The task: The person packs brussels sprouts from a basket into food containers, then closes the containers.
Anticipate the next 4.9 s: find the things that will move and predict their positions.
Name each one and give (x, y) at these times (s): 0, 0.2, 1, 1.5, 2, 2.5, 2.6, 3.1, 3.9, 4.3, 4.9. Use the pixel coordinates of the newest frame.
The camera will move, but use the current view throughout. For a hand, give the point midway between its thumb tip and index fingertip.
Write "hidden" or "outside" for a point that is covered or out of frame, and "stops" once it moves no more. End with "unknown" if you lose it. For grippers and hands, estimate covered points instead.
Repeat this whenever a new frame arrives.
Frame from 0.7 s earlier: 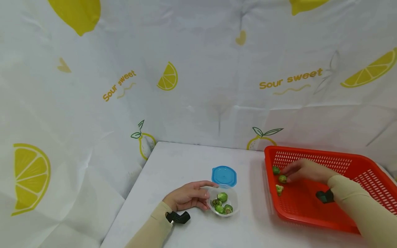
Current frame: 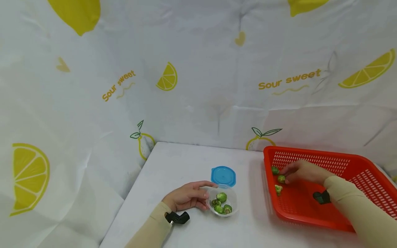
yellow-green brussels sprout: (281, 178) (281, 179) (283, 180) (286, 175) (287, 175) (263, 175) (254, 176) (231, 184) (224, 193) (224, 194) (222, 201)
right hand: (288, 179) (288, 179) (290, 180) (292, 176) (294, 176) (268, 176) (261, 177) (237, 185) (231, 194) stops

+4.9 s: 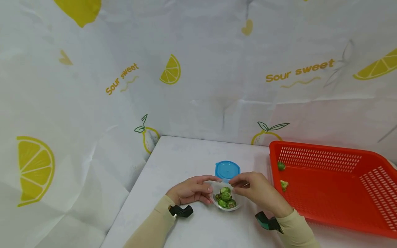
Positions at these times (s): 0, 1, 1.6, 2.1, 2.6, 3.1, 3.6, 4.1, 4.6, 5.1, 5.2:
pale green brussels sprout: (284, 185) (284, 185) (284, 185) (284, 185) (284, 186) (284, 185) (285, 185) (296, 180) (284, 177) (247, 183) (240, 185)
right hand: (236, 189) (276, 177) (293, 176) (290, 182) (289, 184) (289, 185) (291, 186) (303, 180) (290, 178) (253, 184) (246, 186)

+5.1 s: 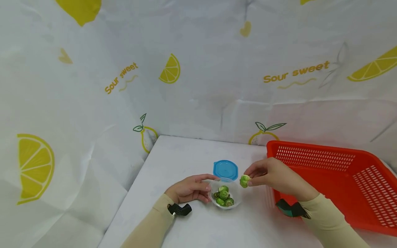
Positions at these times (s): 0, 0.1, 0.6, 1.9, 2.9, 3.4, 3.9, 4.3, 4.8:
pale green brussels sprout: (245, 181) (239, 184) (224, 192) (225, 201) stops
right hand: (251, 182) (244, 184) (229, 194) (245, 181) (288, 161) (286, 163) (283, 165) stops

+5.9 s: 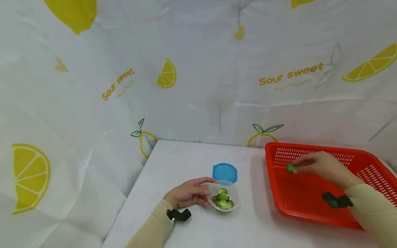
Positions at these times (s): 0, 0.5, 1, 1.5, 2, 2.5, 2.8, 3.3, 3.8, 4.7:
dark green brussels sprout: (290, 169) (281, 166) (245, 169) (229, 180) (228, 185) (227, 188) stops
blue plastic lid: (225, 173) (225, 173) (225, 173) (225, 173) (225, 173) (225, 173) (225, 173) (225, 173) (223, 172) (220, 162)
left hand: (217, 188) (217, 187) (217, 187) (218, 186) (218, 186) (217, 186) (217, 186) (211, 170) (216, 169) (213, 159)
right hand: (297, 170) (286, 168) (252, 171) (235, 181) (235, 186) (232, 174) (230, 163) (238, 165) (241, 172) (239, 161)

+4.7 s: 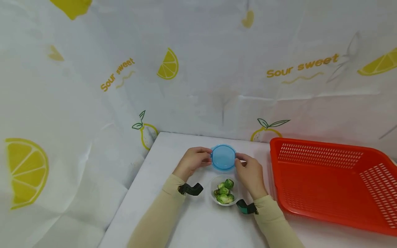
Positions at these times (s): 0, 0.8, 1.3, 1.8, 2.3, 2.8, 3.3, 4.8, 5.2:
blue plastic lid: (223, 158) (222, 166) (225, 175) (224, 181) (225, 187) stops
left hand: (216, 154) (212, 160) (215, 167) (216, 174) (217, 179) (218, 181) stops
right hand: (242, 157) (246, 166) (246, 174) (244, 180) (242, 186) stops

